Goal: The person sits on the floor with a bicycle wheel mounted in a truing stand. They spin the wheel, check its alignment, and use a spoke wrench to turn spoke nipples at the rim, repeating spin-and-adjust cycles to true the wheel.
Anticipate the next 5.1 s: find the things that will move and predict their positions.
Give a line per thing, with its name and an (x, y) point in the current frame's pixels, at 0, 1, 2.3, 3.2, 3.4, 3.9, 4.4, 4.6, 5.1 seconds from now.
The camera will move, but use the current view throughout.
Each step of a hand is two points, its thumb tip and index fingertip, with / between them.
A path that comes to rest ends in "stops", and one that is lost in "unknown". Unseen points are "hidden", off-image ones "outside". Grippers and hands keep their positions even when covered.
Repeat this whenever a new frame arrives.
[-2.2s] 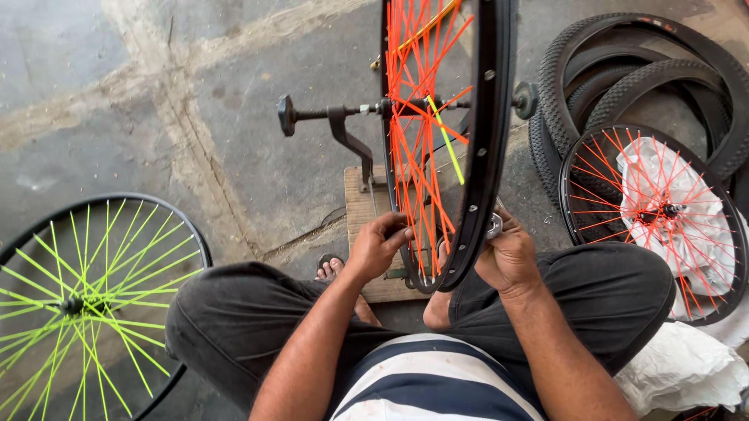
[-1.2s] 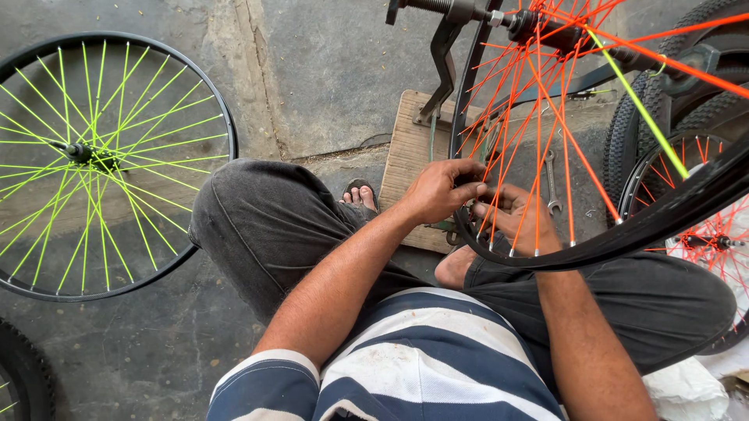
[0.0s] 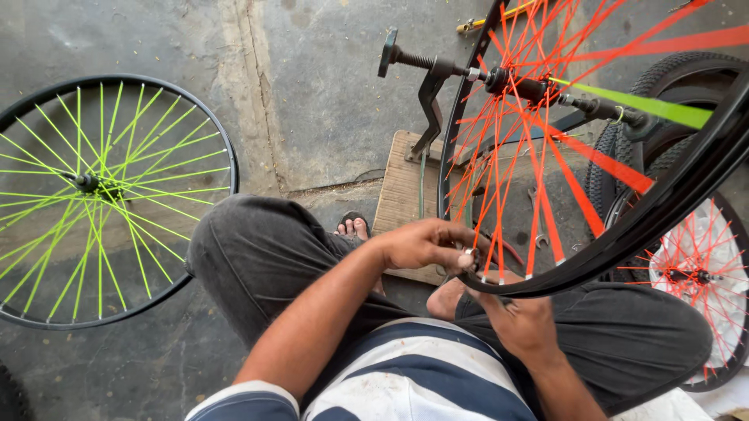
small round silver spoke wrench: (468, 255) (464, 248) (473, 255) (464, 245) (468, 245) (470, 252) (452, 230) (454, 235) (451, 238)
left hand: (472, 260)/(484, 248) (463, 258)/(476, 244) (475, 263)/(469, 244) (467, 250)/(474, 233) (472, 257)/(468, 232) (467, 243)/(475, 236) (463, 235)/(450, 220) (463, 243)/(450, 224) (473, 243)/(447, 226)
right hand: (474, 287)/(476, 274) (491, 298)/(499, 282) (482, 264)/(475, 244) (473, 257)/(476, 238) (465, 277)/(472, 265) (475, 291)/(477, 279) (475, 293)/(478, 279) (478, 298)/(481, 285) (459, 282)/(463, 273)

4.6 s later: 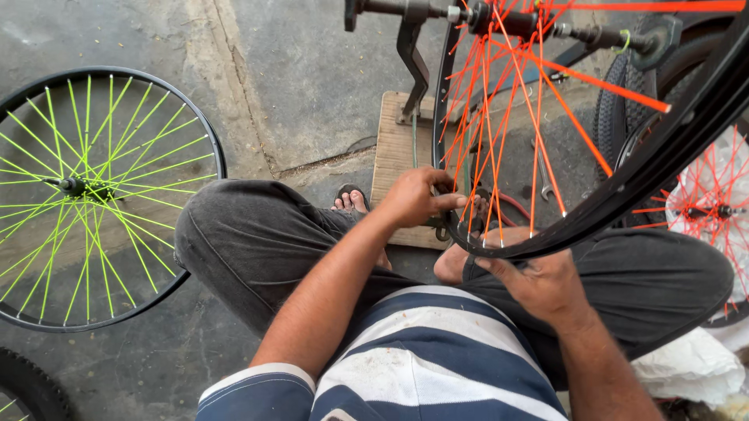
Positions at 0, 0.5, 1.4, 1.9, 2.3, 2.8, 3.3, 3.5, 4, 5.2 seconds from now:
black bicycle wheel with orange spokes and one green spoke: (517, 23) (515, 27) (499, 27) (528, 16) (505, 26) (503, 24) (520, 18) (524, 15) (531, 12) (534, 9)
small round silver spoke wrench: (454, 196) (451, 200) (440, 193) (455, 194) (465, 195) (477, 196) (465, 192) (463, 197) (464, 191) (469, 195)
left hand: (464, 204)/(450, 186) (475, 203)/(446, 188) (441, 195)/(440, 175) (507, 263)/(498, 237) (445, 251)/(450, 230) (449, 251)/(453, 227) (460, 169)/(450, 152) (465, 172)/(462, 156) (465, 170)/(464, 155) (482, 170)/(465, 138)
right hand: (481, 260)/(483, 246) (461, 245)/(464, 236) (447, 206)/(444, 179) (481, 178)/(488, 164) (489, 180)/(499, 169) (482, 188)/(478, 177) (478, 197)/(472, 177) (471, 203)/(465, 178) (460, 209)/(478, 195) (470, 192)/(472, 178)

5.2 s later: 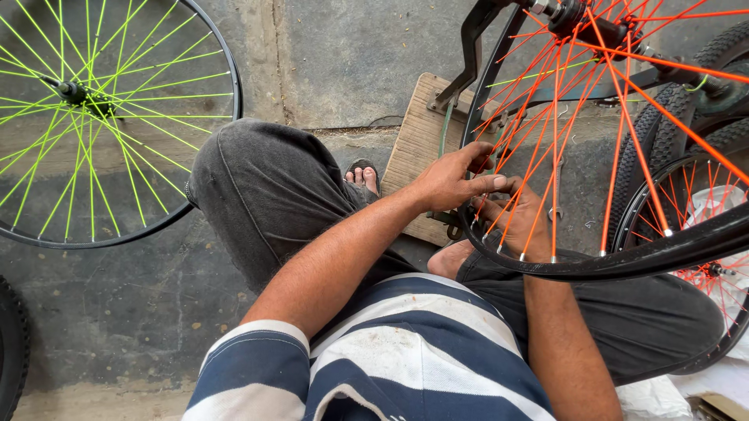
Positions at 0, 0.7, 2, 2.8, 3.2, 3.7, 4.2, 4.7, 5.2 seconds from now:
black bicycle wheel with orange spokes and one green spoke: (599, 33) (598, 33) (598, 31) (594, 35) (592, 33) (591, 34) (566, 23) (577, 23) (594, 36)
small round silver spoke wrench: (480, 203) (485, 218) (481, 206) (482, 210) (485, 214) (467, 198) hidden hidden hidden
left hand: (501, 183)/(490, 146) (514, 194)/(500, 166) (489, 191)/(494, 176) (483, 223)/(494, 208) (485, 219)/(497, 203) (470, 211)/(468, 186) (483, 194)/(461, 175) (488, 163)/(477, 135) (490, 180)/(479, 131)
right hand: (482, 201)/(487, 187) (488, 217)/(490, 194) (481, 208)/(484, 191) (485, 248)/(488, 237) (491, 259)/(498, 249) (493, 260)/(502, 248) (485, 210)/(492, 186) (460, 179)/(462, 161) (475, 182)/(475, 166)

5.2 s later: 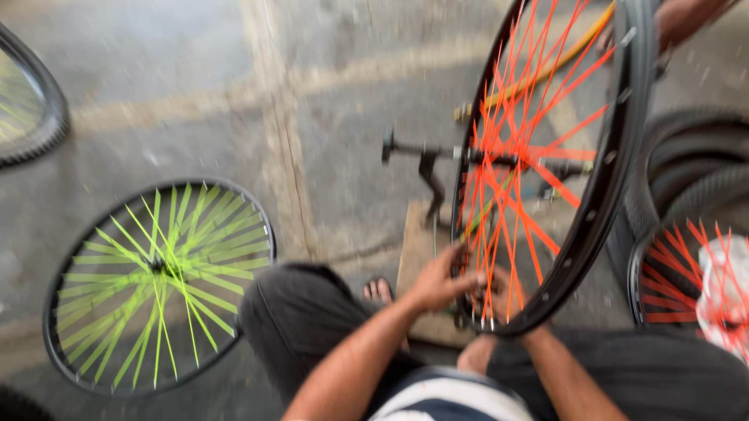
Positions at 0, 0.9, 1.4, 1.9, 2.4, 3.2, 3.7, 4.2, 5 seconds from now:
black bicycle wheel with orange spokes and one green spoke: (521, 161) (514, 162) (503, 165) (497, 166) (496, 164) (502, 163) (516, 156) stops
small round silver spoke wrench: hidden (481, 308) (470, 287) (493, 281) hidden hidden (488, 303) stops
left hand: (482, 280)/(464, 242) (488, 289)/(470, 245) (472, 268)/(469, 253) (460, 341)/(464, 320) (459, 342)/(461, 326) (470, 354)/(466, 331) (491, 273)/(480, 257) (494, 274)/(481, 255) (480, 276)/(481, 264)
right hand: (473, 285)/(470, 271) (480, 308)/(476, 298) (476, 293)/(475, 281) (497, 286)/(499, 275) (486, 312)/(484, 303) (495, 294)/(493, 286) (493, 301)/(488, 285) (492, 310)/(483, 293) (494, 304)/(489, 286)

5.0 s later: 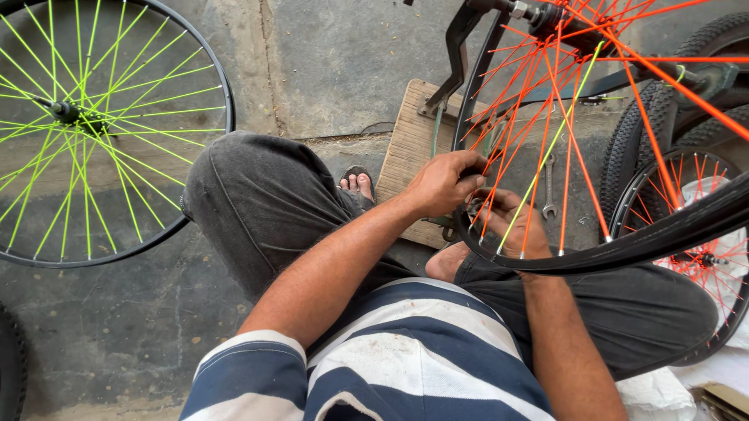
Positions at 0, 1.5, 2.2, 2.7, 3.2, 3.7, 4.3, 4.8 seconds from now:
small round silver spoke wrench: (476, 205) (463, 179) (471, 215) (476, 209) (493, 223) (473, 202) (477, 219) (489, 232)
left hand: (480, 180)/(484, 166) (470, 175)/(476, 169) (476, 210)/(481, 207) (493, 222)/(484, 202) (492, 233)/(505, 221) (486, 170)/(474, 134) (489, 170)/(480, 135) (492, 179)/(483, 148)
right hand: (485, 210)/(483, 191) (489, 259)/(497, 248) (502, 266)/(514, 251) (487, 255)/(495, 241) (515, 267)/(522, 247) (475, 211)/(475, 185) (481, 224)/(478, 205) (491, 231)/(486, 212)

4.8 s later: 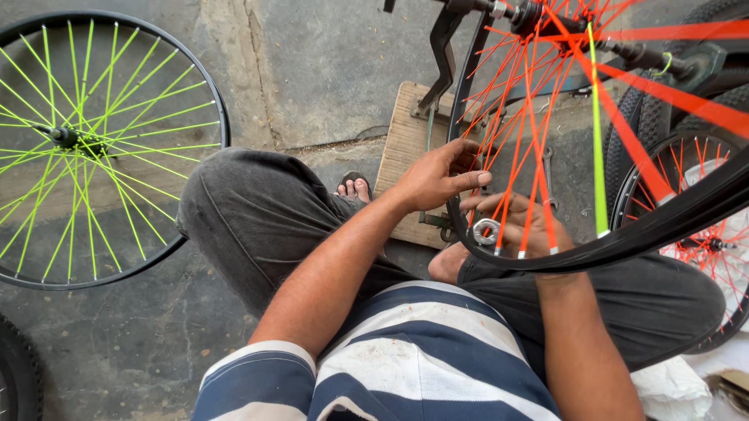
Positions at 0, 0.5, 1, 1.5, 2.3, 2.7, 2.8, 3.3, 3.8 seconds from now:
black bicycle wheel with orange spokes and one green spoke: (558, 29) (559, 30) (561, 31) (560, 30) (564, 31) (562, 31) (562, 31) (555, 38) (543, 17)
small round silver spoke wrench: (486, 232) (474, 224) (471, 202) (471, 204) (493, 210) (476, 205) (474, 202) hidden hidden
left hand: (485, 178)/(476, 148) (481, 172)/(472, 140) (484, 177)/(475, 144) (483, 179)/(476, 146) (502, 184)/(487, 131) (488, 172)/(478, 135) (489, 174)/(478, 134) (478, 170)/(471, 130) (481, 148)/(469, 112)
right hand: (487, 231)/(481, 212) (478, 227)/(471, 212) (474, 203)/(472, 189) (469, 207)/(461, 193) (496, 208)/(493, 192) (476, 204)/(472, 189) (473, 201)/(469, 185) (468, 199)/(457, 184) (447, 184)/(443, 169)

